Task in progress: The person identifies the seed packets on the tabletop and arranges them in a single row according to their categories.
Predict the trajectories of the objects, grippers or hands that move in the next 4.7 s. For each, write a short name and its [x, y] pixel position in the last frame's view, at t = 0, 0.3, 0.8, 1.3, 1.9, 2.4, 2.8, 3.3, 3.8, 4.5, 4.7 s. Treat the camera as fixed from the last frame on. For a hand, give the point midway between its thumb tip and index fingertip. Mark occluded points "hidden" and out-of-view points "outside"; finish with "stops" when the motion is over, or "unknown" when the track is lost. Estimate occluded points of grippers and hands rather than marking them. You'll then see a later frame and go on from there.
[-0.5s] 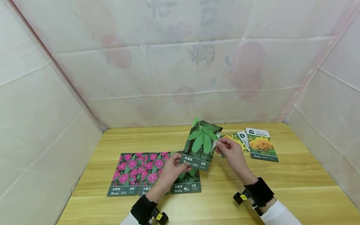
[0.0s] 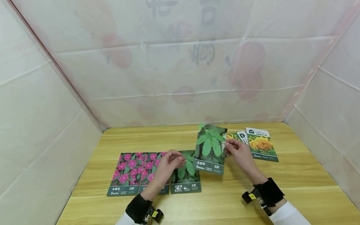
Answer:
green leaf seed packet: [210, 149] [215, 156] [216, 165] [214, 168] stops
yellow sunflower seed packet: [233, 141] [233, 141] [233, 141] [233, 141] [233, 141] [233, 141] [233, 141] [233, 141] [234, 144] [236, 143] [241, 143]
yellow sunflower seed packet: [262, 144] [262, 144] [262, 144] [262, 144] [262, 144] [262, 144] [261, 143] [273, 146] stops
left hand: [179, 158] [173, 157] [170, 156] [170, 156] [170, 157] [167, 156] [167, 156] [166, 156] [164, 156] stops
right hand: [224, 143] [227, 149] [225, 157] [223, 160] [223, 162] [239, 147] [250, 151] [263, 151] [248, 150] [249, 145] [253, 139]

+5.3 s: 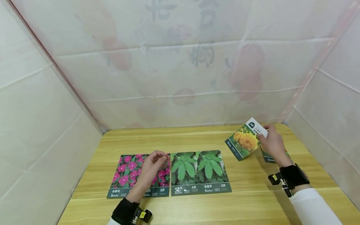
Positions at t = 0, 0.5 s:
yellow sunflower seed packet: [246, 139] [239, 136]
right hand: [261, 132] [253, 128]

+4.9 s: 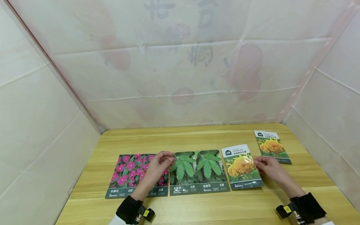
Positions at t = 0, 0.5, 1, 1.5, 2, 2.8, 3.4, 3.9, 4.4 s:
yellow sunflower seed packet: [272, 147] [272, 147] [272, 147] [272, 146] [272, 147] [273, 148] [271, 150] [269, 158] [269, 163]
left hand: [170, 158] [169, 158] [167, 157] [164, 158] [161, 157] stops
right hand: [254, 164] [252, 165] [270, 152] [279, 148] [275, 150] [285, 146] [285, 145] [279, 152] [279, 157]

